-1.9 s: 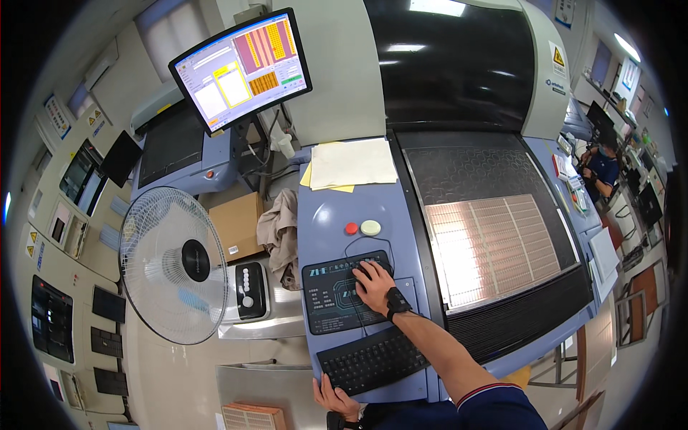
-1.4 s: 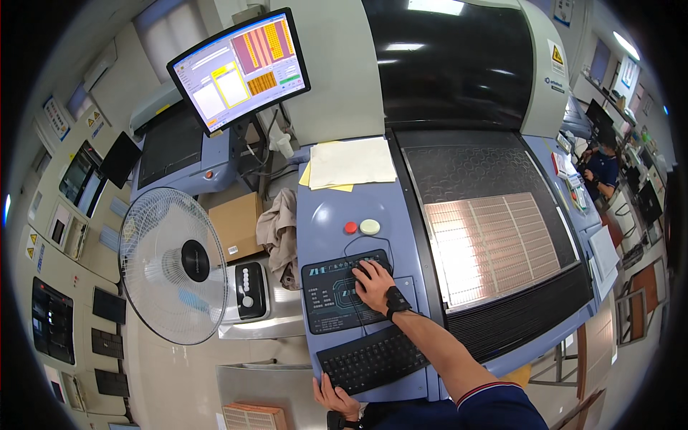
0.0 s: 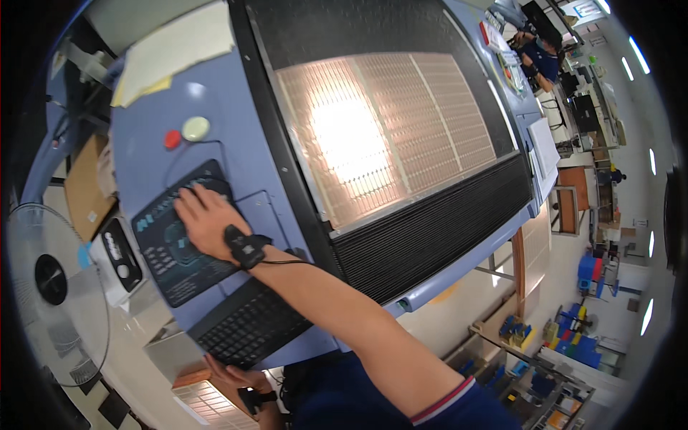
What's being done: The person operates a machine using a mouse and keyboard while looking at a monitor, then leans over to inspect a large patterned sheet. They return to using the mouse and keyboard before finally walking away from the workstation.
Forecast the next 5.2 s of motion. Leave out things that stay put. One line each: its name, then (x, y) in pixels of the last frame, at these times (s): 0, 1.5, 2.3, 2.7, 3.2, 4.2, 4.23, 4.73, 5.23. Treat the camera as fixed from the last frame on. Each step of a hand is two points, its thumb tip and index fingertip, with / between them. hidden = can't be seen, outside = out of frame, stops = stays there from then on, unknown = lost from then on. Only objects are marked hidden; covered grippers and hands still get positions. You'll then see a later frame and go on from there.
black wired computer mouse: (198, 207) hidden hidden hidden (183, 224) (206, 203) stops
right hand: (187, 226)/(179, 202) (159, 259)/(154, 232) (150, 248)/(148, 221) (148, 253)/(146, 226) (176, 247)/(162, 218) (204, 220)/(192, 207) (204, 219)/(192, 206) (202, 217)/(190, 203) (201, 216)/(189, 202)

